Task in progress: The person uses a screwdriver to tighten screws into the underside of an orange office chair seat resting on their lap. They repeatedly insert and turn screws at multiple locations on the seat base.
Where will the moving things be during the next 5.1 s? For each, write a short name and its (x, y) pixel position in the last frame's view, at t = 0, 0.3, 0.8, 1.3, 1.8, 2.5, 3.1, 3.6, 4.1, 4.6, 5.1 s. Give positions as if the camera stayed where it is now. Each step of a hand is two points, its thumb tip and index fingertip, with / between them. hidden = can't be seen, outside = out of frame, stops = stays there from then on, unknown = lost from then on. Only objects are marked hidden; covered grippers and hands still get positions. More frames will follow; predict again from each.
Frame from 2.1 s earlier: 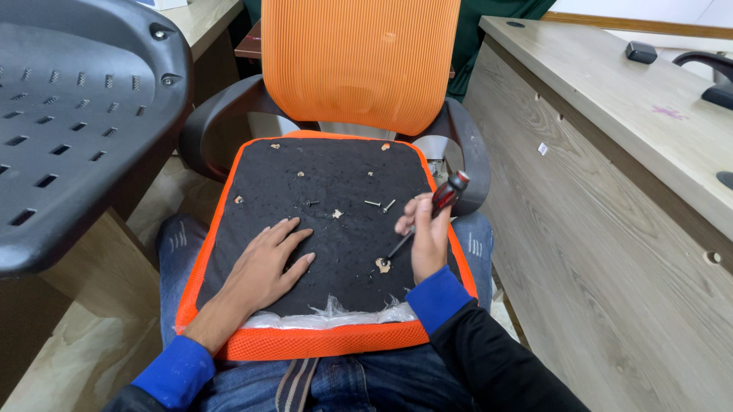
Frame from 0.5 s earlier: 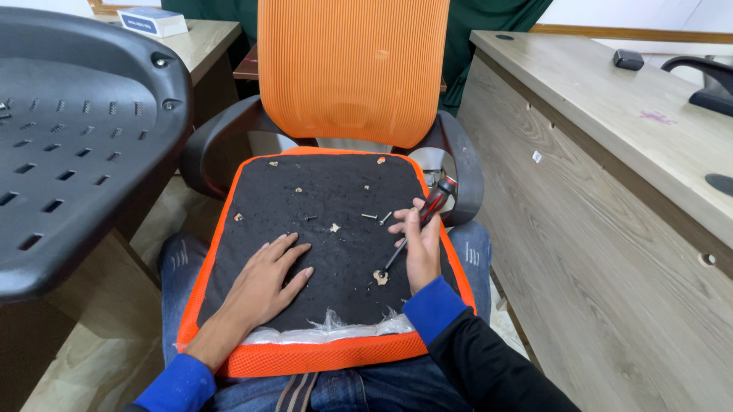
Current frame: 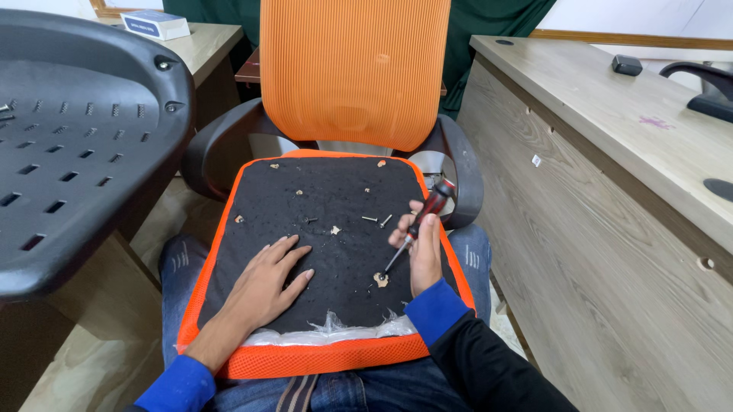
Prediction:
red and black screwdriver: (427, 212) (413, 206) (420, 213) (425, 208) (428, 218) (429, 209) (419, 207) (420, 204) (414, 211) (404, 226) (363, 248)
left hand: (308, 273)/(304, 246) (308, 274)/(304, 247) (307, 273)/(303, 246) (308, 274)/(303, 246) (308, 273)/(303, 246) (308, 274)/(303, 247) (307, 273)/(302, 247) (306, 274)/(302, 247) (306, 274)/(302, 247) (309, 275)/(305, 248) (319, 292)/(318, 255)
right hand: (430, 214)/(411, 205) (405, 217)/(404, 208) (402, 216)/(408, 209) (417, 211)/(415, 206) (402, 219)/(407, 212) (423, 215)/(411, 206) (422, 215)/(403, 208) (425, 213)/(408, 204) (419, 213)/(401, 206) (395, 225)/(391, 229) (353, 265)/(367, 252)

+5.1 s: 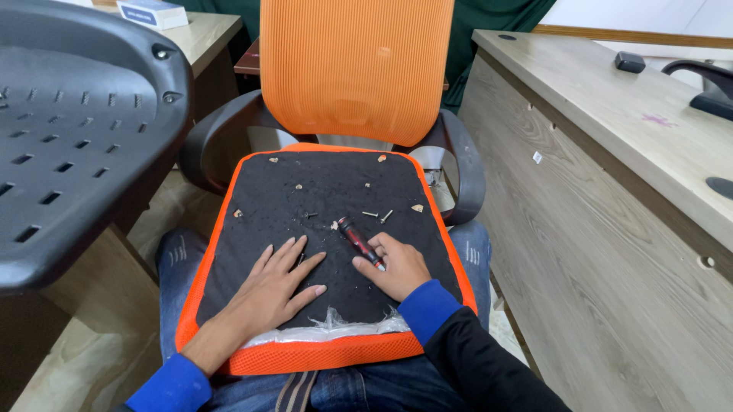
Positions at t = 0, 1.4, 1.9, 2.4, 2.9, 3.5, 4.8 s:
red and black screwdriver: (365, 247) (354, 306) (359, 311) (358, 298) (362, 283) (344, 242) (406, 217)
left hand: (321, 291)/(320, 254) (276, 279)/(243, 242) (278, 296)/(250, 254) (278, 291)/(287, 273) (280, 291)/(284, 282) (287, 276)/(282, 269) (304, 267)/(303, 253)
right hand: (356, 264)/(370, 252) (345, 323)/(357, 309) (349, 331)/(365, 321) (348, 313)/(360, 304) (356, 294)/(368, 284) (339, 251)/(351, 247) (402, 209)/(394, 218)

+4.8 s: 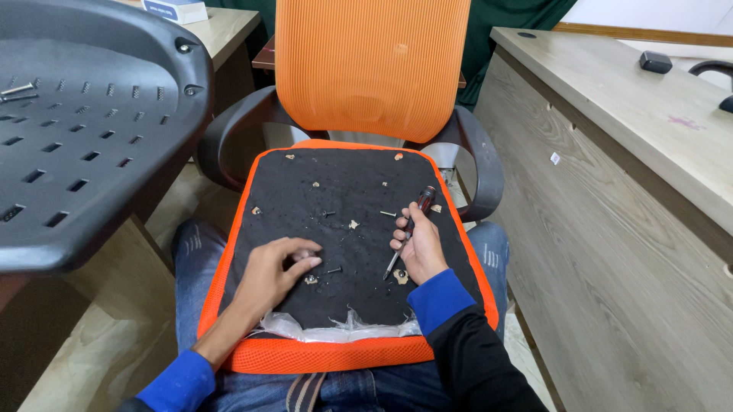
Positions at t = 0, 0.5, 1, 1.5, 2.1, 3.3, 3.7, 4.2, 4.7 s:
red and black screwdriver: (418, 213) (418, 211) (415, 211) (411, 200) (321, 203) (325, 211) (324, 213) (321, 205) (316, 204)
left hand: (316, 260)/(315, 247) (305, 272)/(310, 258) (301, 266)/(301, 254) (308, 269)/(301, 261) (308, 277)/(302, 256) (313, 281)/(306, 269) stops
right hand: (414, 204)/(406, 213) (414, 203)/(405, 213) (424, 199)/(402, 211) (418, 199)/(398, 196) (309, 212)/(311, 200) (316, 222)/(312, 203) (330, 216)/(304, 220) (340, 198)/(306, 213) (334, 194)/(303, 215)

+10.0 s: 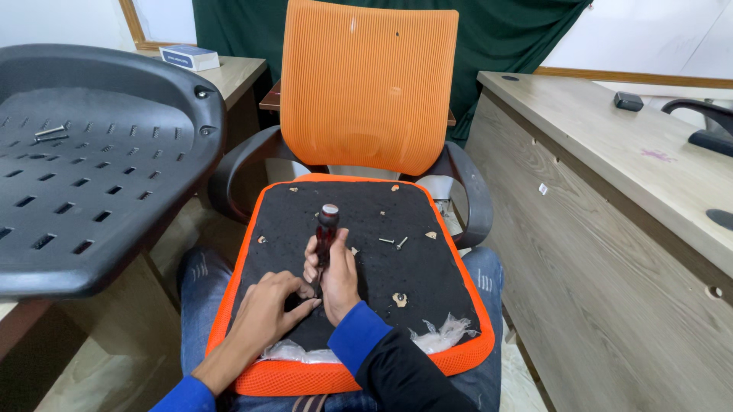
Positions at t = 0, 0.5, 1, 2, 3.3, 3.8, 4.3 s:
left hand: (315, 304)/(304, 295) (314, 314)/(312, 281) (319, 329)/(318, 278) stops

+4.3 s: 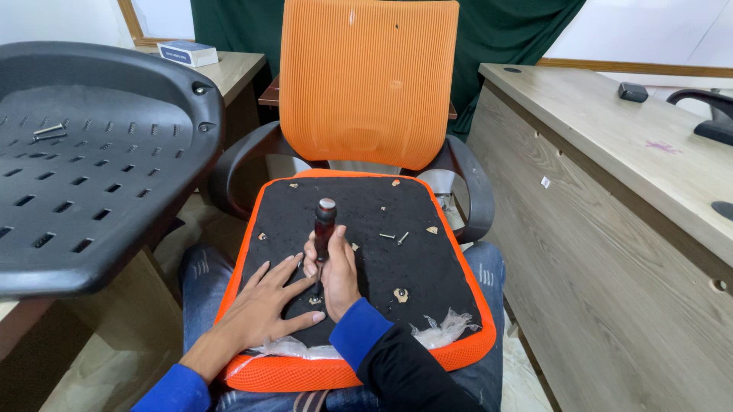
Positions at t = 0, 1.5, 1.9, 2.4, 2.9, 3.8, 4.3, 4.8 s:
red and black screwdriver: (323, 232) (331, 227) (330, 226) (333, 220) (324, 224) (330, 223) stops
left hand: (317, 321)/(318, 275) (311, 302)/(314, 275) (311, 301)/(314, 275) (314, 303)/(313, 279) (321, 300)/(305, 285) (321, 300)/(313, 286) stops

